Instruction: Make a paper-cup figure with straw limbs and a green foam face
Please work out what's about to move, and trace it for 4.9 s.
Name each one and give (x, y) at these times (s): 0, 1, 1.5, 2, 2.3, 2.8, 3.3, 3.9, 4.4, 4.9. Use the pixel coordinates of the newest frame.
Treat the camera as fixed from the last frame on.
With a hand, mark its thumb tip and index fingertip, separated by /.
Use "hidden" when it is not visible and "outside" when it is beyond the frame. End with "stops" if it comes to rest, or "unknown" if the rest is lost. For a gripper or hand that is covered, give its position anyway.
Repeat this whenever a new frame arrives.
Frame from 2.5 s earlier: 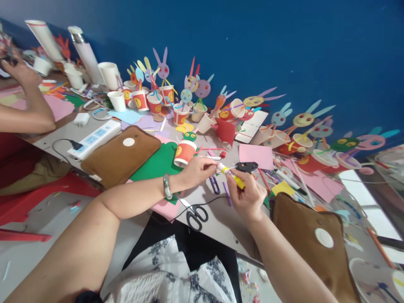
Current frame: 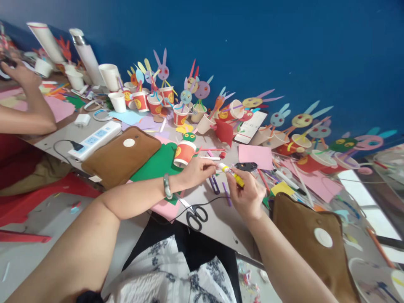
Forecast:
yellow glue stick: (232, 176) (225, 171) (215, 175) (216, 179) (217, 179) (218, 177) (218, 176) (219, 176) (220, 176) (221, 179)
curled pink paper strip: (216, 167) (226, 180) (226, 177) (226, 178) (228, 174) (230, 170) (233, 170) (226, 172) (230, 172) (232, 170)
left hand: (221, 167)/(218, 175) (228, 180)/(232, 185) (224, 182)/(227, 187) (223, 188)/(227, 194) (223, 187)/(227, 193) (222, 185)/(226, 190) (222, 184)/(227, 190) (223, 185)/(227, 190) (224, 185)/(229, 190) (223, 188)/(228, 194)
right hand: (228, 175)/(229, 171) (231, 165)/(222, 170) (228, 170)/(230, 166) (230, 172)/(229, 174) (234, 169)/(233, 173) (237, 167)/(235, 170) (248, 162)/(247, 166) (229, 171)/(228, 171) (235, 167)/(235, 170) (242, 161)/(239, 173)

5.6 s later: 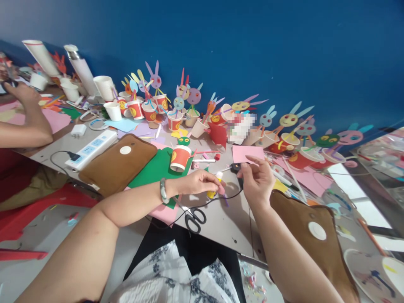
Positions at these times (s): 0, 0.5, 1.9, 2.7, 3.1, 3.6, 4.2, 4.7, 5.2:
yellow glue stick: (213, 190) (222, 223) (244, 230) hidden hidden hidden hidden hidden (241, 203)
curled pink paper strip: (224, 172) (220, 174) (210, 169) (214, 175) (215, 174) (215, 174) (214, 174) (215, 173) (217, 157)
left hand: (219, 189)/(223, 195) (222, 174)/(222, 177) (214, 168)/(212, 170) (221, 175)/(216, 180) (221, 175)/(216, 179) (222, 174)/(215, 178) (222, 172)/(214, 177) (220, 171)/(214, 177) (196, 151)/(193, 138)
right hand: (242, 164)/(245, 157) (229, 172)/(229, 171) (244, 232)/(231, 223) (224, 181)/(214, 181) (224, 180)/(215, 181) (224, 179)/(215, 180) (224, 178)/(215, 177) (225, 175)/(218, 174) (219, 158)/(220, 160)

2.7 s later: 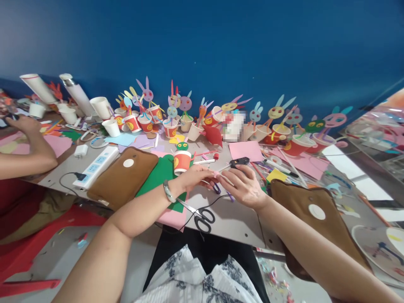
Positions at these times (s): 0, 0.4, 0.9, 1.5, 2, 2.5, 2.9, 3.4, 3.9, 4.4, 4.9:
red paper cup with green face: (182, 162) (182, 162) (182, 162) (182, 162) (182, 162) (182, 166) (181, 164) (198, 178) (203, 179) (204, 192) (201, 190)
curled pink paper strip: (215, 174) (216, 174) (216, 173) (215, 173) (216, 172) (216, 158) (218, 162) (214, 165) (221, 171) (221, 179) (221, 180)
left hand: (222, 174)/(218, 179) (221, 174)/(218, 178) (222, 173)/(217, 177) (222, 170)/(216, 177) (220, 170)/(216, 176) (195, 155)/(190, 143) (192, 157)/(185, 140) (210, 174)/(195, 144) (213, 182)/(211, 157) (207, 200)/(208, 177) (210, 163)/(209, 164)
right hand: (225, 179)/(216, 180) (226, 178)/(217, 180) (225, 177)/(217, 179) (225, 176)/(217, 177) (225, 173)/(219, 173) (217, 158)/(219, 159) (221, 161)/(224, 164) (226, 166)/(227, 167) (225, 171)/(227, 173) (229, 178)/(229, 179) (229, 179)/(231, 180)

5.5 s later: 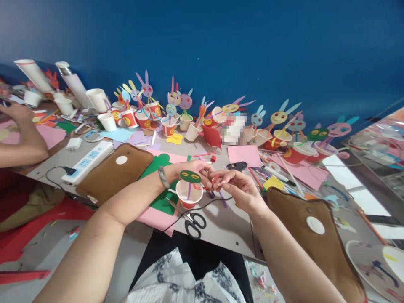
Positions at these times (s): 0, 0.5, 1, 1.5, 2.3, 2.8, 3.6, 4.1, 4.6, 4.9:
left hand: (217, 189)/(212, 180) (218, 189)/(214, 185) (219, 187)/(215, 185) (222, 186)/(215, 187) (222, 190)/(218, 189) (223, 190)/(218, 191) (225, 185)/(211, 189) stops
right hand: (223, 183)/(224, 184) (221, 178)/(222, 181) (220, 177)/(224, 182) (223, 180)/(228, 180) (220, 179)/(223, 181) (217, 180)/(220, 182) (220, 174)/(219, 179) (216, 177)/(218, 182) (219, 173)/(219, 179) (215, 176)/(218, 182)

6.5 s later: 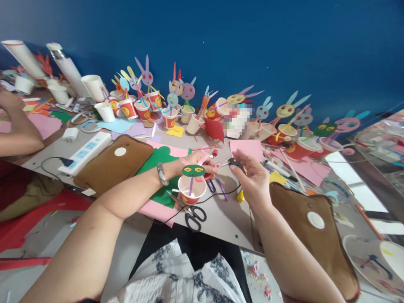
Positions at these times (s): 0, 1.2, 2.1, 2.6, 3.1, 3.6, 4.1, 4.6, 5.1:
red paper cup with green face: (191, 189) (197, 193) (201, 189) (199, 182) (202, 180) (216, 166) (217, 166) (215, 161) (203, 147)
curled pink paper strip: (217, 166) (222, 171) (226, 169) (215, 153) (230, 161) (253, 155) (254, 154) (251, 150) (238, 131)
left hand: (223, 174)/(211, 178) (223, 185)/(214, 181) (219, 178)/(214, 176) (211, 166)/(212, 163) (215, 164)/(217, 163) (214, 157)/(212, 152) (215, 155)/(211, 153) (212, 147)/(208, 147) (196, 130)/(193, 130)
right hand: (230, 165)/(234, 152) (218, 170)/(221, 172) (224, 166)/(225, 169) (211, 181)/(214, 172) (210, 183)/(214, 184) (225, 167)/(231, 169) (225, 167)/(231, 169) (223, 169)/(225, 158) (218, 170)/(218, 173)

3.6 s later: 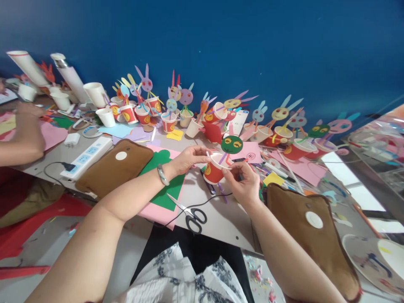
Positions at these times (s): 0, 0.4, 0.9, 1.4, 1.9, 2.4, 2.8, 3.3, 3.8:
red paper cup with green face: (215, 168) (216, 168) (214, 164) (202, 149) (196, 145) (197, 147) (196, 154) (200, 158) (200, 159)
curled pink paper strip: (250, 157) (251, 156) (248, 152) (235, 134) (228, 127) (228, 132) (224, 146) (232, 150) (233, 150)
left hand: (213, 159)/(211, 154) (214, 158)/(210, 156) (210, 150)/(206, 150) (195, 133)/(192, 134) (188, 127)/(187, 129) (191, 131)/(187, 131) (195, 136)/(190, 138) (199, 142)/(195, 142) (199, 144)/(196, 143)
right hand: (223, 169)/(229, 171) (224, 169)/(230, 171) (222, 171)/(224, 160) (217, 172)/(217, 175) (195, 167)/(195, 167) (197, 169)/(197, 171) (213, 175)/(213, 175) (220, 178)/(222, 177) (222, 183)/(223, 187)

